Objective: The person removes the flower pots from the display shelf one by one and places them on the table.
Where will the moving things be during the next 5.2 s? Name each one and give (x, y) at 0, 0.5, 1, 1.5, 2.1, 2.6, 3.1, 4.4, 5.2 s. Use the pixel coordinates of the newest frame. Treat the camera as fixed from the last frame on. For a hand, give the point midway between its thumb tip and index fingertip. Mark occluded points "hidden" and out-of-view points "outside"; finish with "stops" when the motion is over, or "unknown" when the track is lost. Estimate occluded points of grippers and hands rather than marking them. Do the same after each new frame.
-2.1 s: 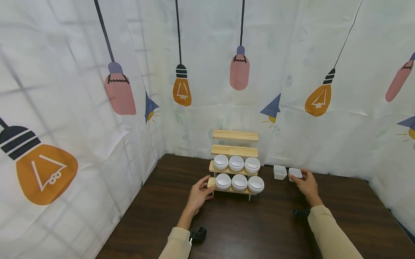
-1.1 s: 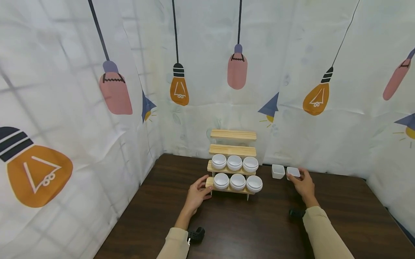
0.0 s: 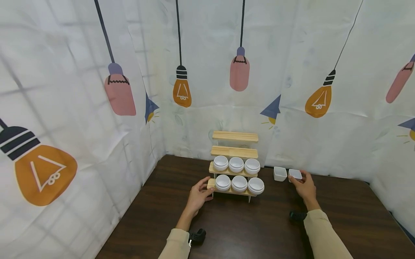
right hand: (292, 175) (293, 175) (296, 176) (299, 181) (296, 182) (282, 178) (269, 172) (250, 166) (248, 165)

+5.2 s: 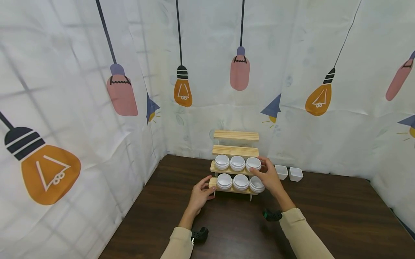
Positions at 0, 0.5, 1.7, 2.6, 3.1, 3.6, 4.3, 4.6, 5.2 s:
round white flower pot: (254, 165) (254, 165) (256, 166) (259, 166) (260, 167) (263, 166) (267, 167) (268, 169) (272, 172)
right hand: (249, 164) (249, 164) (251, 165) (254, 166) (255, 166) (258, 166) (263, 167) (264, 168) (268, 172)

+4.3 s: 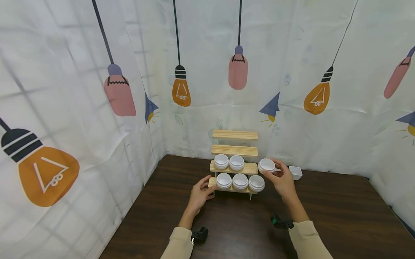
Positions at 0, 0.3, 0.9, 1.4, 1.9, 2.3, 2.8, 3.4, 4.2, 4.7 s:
round white flower pot: (267, 166) (268, 168) (271, 171) (274, 174) (277, 178) (279, 180) (281, 182) stops
right hand: (262, 166) (263, 167) (267, 171) (270, 174) (274, 178) (275, 180) (276, 183) stops

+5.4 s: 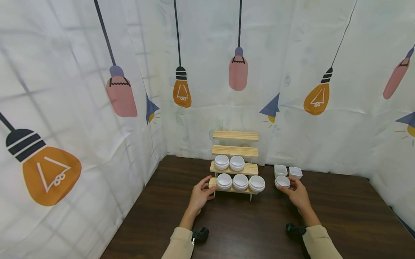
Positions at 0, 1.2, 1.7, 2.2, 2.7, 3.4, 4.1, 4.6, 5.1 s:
right hand: (278, 184) (278, 184) (279, 184) (284, 184) (277, 176) (252, 171) (240, 164) (235, 162) (233, 162)

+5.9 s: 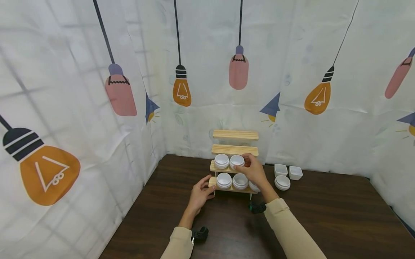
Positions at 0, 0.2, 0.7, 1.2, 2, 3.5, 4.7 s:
round white flower pot: (237, 163) (237, 162) (237, 162) (237, 162) (238, 162) (250, 164) (267, 169)
right hand: (232, 162) (232, 162) (233, 162) (232, 163) (233, 163) (246, 164) (263, 169)

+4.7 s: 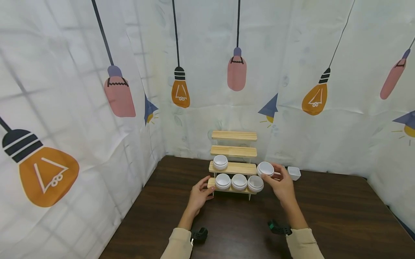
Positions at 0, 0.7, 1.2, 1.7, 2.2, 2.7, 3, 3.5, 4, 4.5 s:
round white flower pot: (265, 170) (274, 173) (278, 176) (282, 179) (289, 181) (293, 183) (295, 184) (297, 186) stops
right hand: (261, 170) (270, 173) (275, 176) (280, 179) (286, 182) (290, 183) (293, 185) (296, 187) stops

